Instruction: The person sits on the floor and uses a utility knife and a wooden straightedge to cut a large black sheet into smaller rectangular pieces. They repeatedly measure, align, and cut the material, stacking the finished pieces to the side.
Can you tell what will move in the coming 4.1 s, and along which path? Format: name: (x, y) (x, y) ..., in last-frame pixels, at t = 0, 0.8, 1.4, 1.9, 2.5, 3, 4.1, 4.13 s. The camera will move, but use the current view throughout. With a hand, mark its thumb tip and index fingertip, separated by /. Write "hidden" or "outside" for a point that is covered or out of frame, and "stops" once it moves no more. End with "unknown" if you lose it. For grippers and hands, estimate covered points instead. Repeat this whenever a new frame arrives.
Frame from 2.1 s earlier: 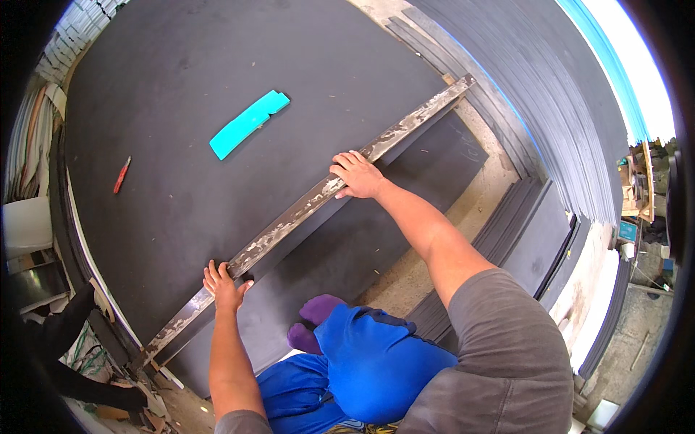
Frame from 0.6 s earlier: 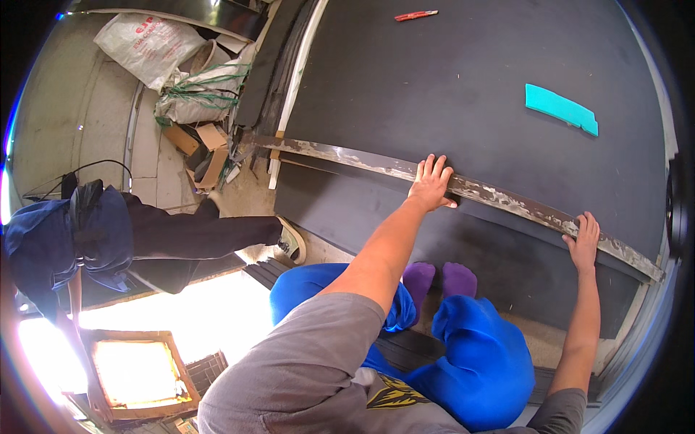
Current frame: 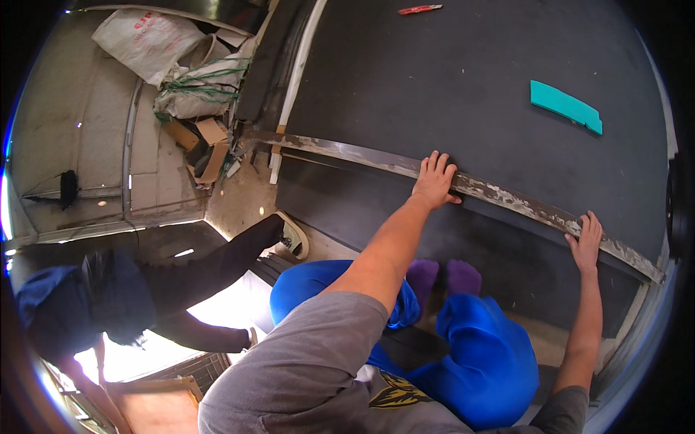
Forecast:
left hand: (457, 200)/(452, 166) (439, 196)/(437, 161) (438, 198)/(436, 161) (439, 196)/(436, 161) (445, 200)/(443, 165) (457, 204)/(451, 167) stops

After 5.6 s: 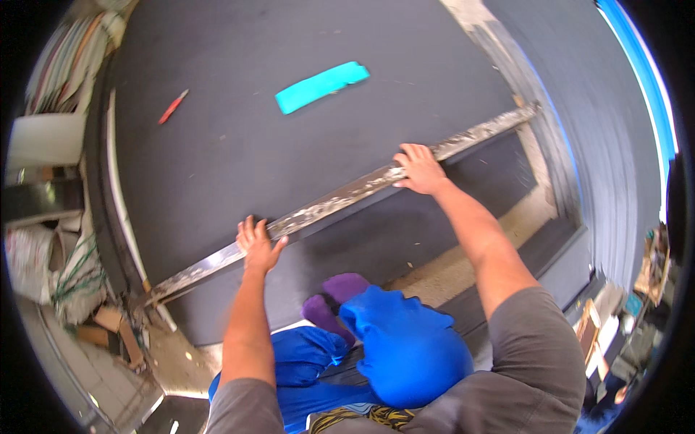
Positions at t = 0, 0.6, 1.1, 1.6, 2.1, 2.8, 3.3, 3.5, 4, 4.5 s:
long worn straightedge: (329, 204) (356, 228) (356, 228) (356, 228) (356, 228) (332, 198) (362, 144) (344, 151) (325, 155) (309, 177)
left hand: (285, 239)/(263, 220) (287, 243)/(284, 206) (280, 247)/(277, 193) (267, 223)/(266, 202) (252, 223)/(259, 208) (452, 172)/(448, 168) (446, 167)/(442, 152) (450, 163)/(449, 149) (465, 154)/(460, 146) (370, 201)/(370, 195)
right hand: (398, 184)/(397, 155) (402, 149)/(412, 135) (387, 158)/(401, 143) (412, 140)/(429, 131) (409, 145)/(424, 136) (398, 139)/(406, 134) (395, 148)/(418, 158) (343, 189)/(350, 215) (341, 193)/(330, 210) (348, 194)/(338, 210)

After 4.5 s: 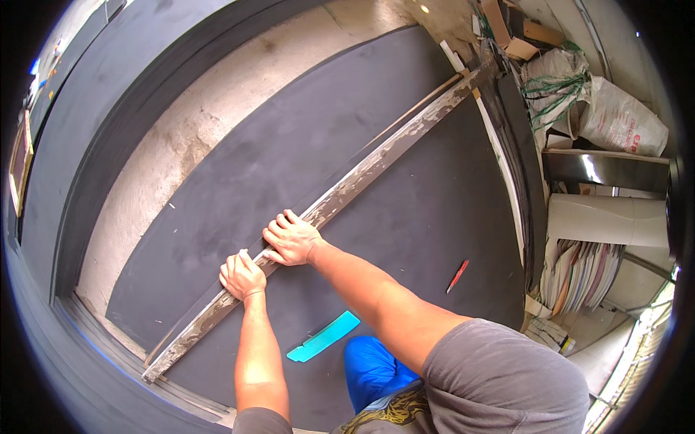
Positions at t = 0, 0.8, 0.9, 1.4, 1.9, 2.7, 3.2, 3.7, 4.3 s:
long worn straightedge: (309, 222) (324, 192) (322, 189) (321, 188) (314, 182) (317, 179) (322, 191) (324, 191) (315, 182)
left hand: (242, 251)/(244, 252) (237, 252)/(238, 254) (236, 252)/(237, 254) (236, 251)/(237, 253) (271, 268)/(251, 244) (272, 266)/(254, 247) (274, 268)/(256, 248) (278, 267)/(248, 243) (302, 196)/(286, 201)
right hand: (266, 255)/(270, 232) (348, 196)/(354, 163) (347, 195)/(354, 163) (348, 195)/(356, 163) (348, 194)/(346, 157) (350, 191)/(352, 158) (350, 192)/(361, 159) (350, 193)/(354, 152) (345, 196)/(345, 154)

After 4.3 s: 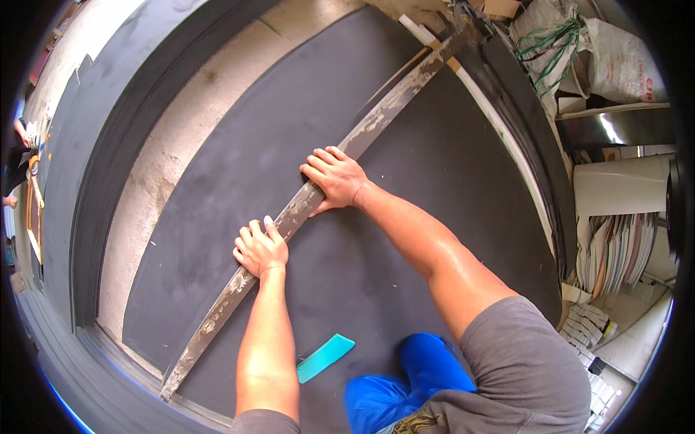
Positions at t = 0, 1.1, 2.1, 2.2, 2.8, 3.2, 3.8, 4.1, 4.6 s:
long worn straightedge: (308, 197) (310, 129) (316, 156) (310, 175) (287, 230) (266, 264) (229, 316) (230, 317) (230, 311)
red utility knife: hidden (481, 264) (446, 238) (411, 212) (240, 188) (239, 194) (262, 178) (271, 175) (189, 274)
left hand: (268, 219)/(257, 226) (238, 215)/(224, 218) (255, 218)/(244, 223) (257, 219)/(248, 225) (278, 216)/(268, 224) (257, 258)/(241, 254) (190, 336)/(191, 337) stops
right hand: (313, 213)/(304, 168) (452, 283)/(453, 267) (434, 250)/(436, 238) (399, 227)/(400, 214) (286, 186)/(280, 173) (298, 174)/(292, 160) (315, 151)/(311, 134) (317, 146)/(317, 131) (250, 234)/(242, 223)

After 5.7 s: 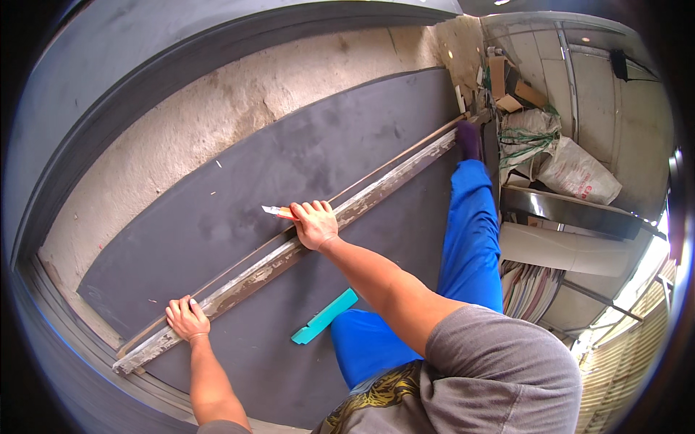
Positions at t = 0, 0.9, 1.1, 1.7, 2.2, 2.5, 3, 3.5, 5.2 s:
long worn straightedge: (304, 244) (250, 280) (230, 287) (209, 299) (207, 300) (209, 298) (203, 303) (193, 306) (216, 288)
red utility knife: (282, 213) (208, 268) (210, 261) (214, 250) (220, 243) (218, 247) (219, 243) (141, 320) (178, 317)
left hand: (192, 301)/(187, 298) (201, 292)/(197, 292) (203, 287)/(199, 287) (124, 356)/(147, 367) (123, 344)/(140, 360) (124, 345)/(139, 357) (121, 352)/(138, 355) (123, 351)/(139, 352) (126, 361)/(139, 361)
right hand: (297, 219)/(293, 206) (220, 272)/(218, 263) (223, 267)/(222, 259) (226, 259)/(222, 246) (229, 253)/(225, 240) (228, 256)/(224, 242) (228, 253)/(226, 241) (150, 321)/(139, 314) (199, 312)/(176, 308)

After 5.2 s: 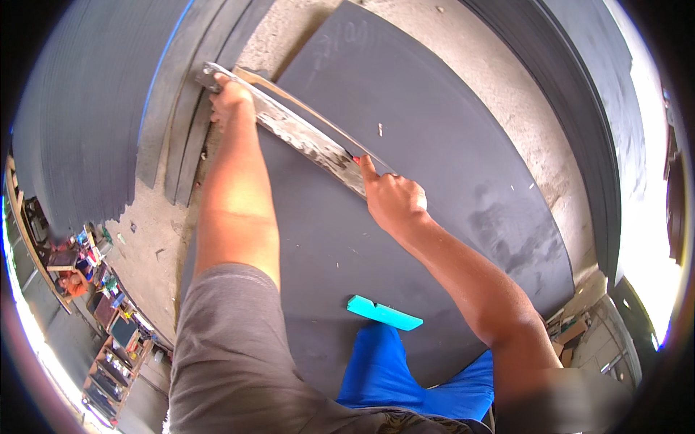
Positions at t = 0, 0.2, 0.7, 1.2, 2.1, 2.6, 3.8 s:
long worn straightedge: (380, 191) (376, 200) (395, 224) (396, 224) (462, 262) (459, 261) (463, 269)
red utility knife: (357, 161) (393, 191) (458, 247) (492, 279) (482, 268) (479, 267) (497, 285)
left hand: (216, 76)/(214, 96) (212, 72)/(213, 93) (201, 66)/(209, 76) (192, 58)/(199, 64) (476, 237)/(465, 233) (469, 236)/(459, 234) (462, 233)/(456, 231)
right hand: (384, 190)/(371, 155) (416, 222)/(406, 185) (471, 271)/(467, 242) (501, 295)/(497, 273) (489, 285)/(490, 261) (483, 285)/(484, 263) (502, 302)/(503, 281)

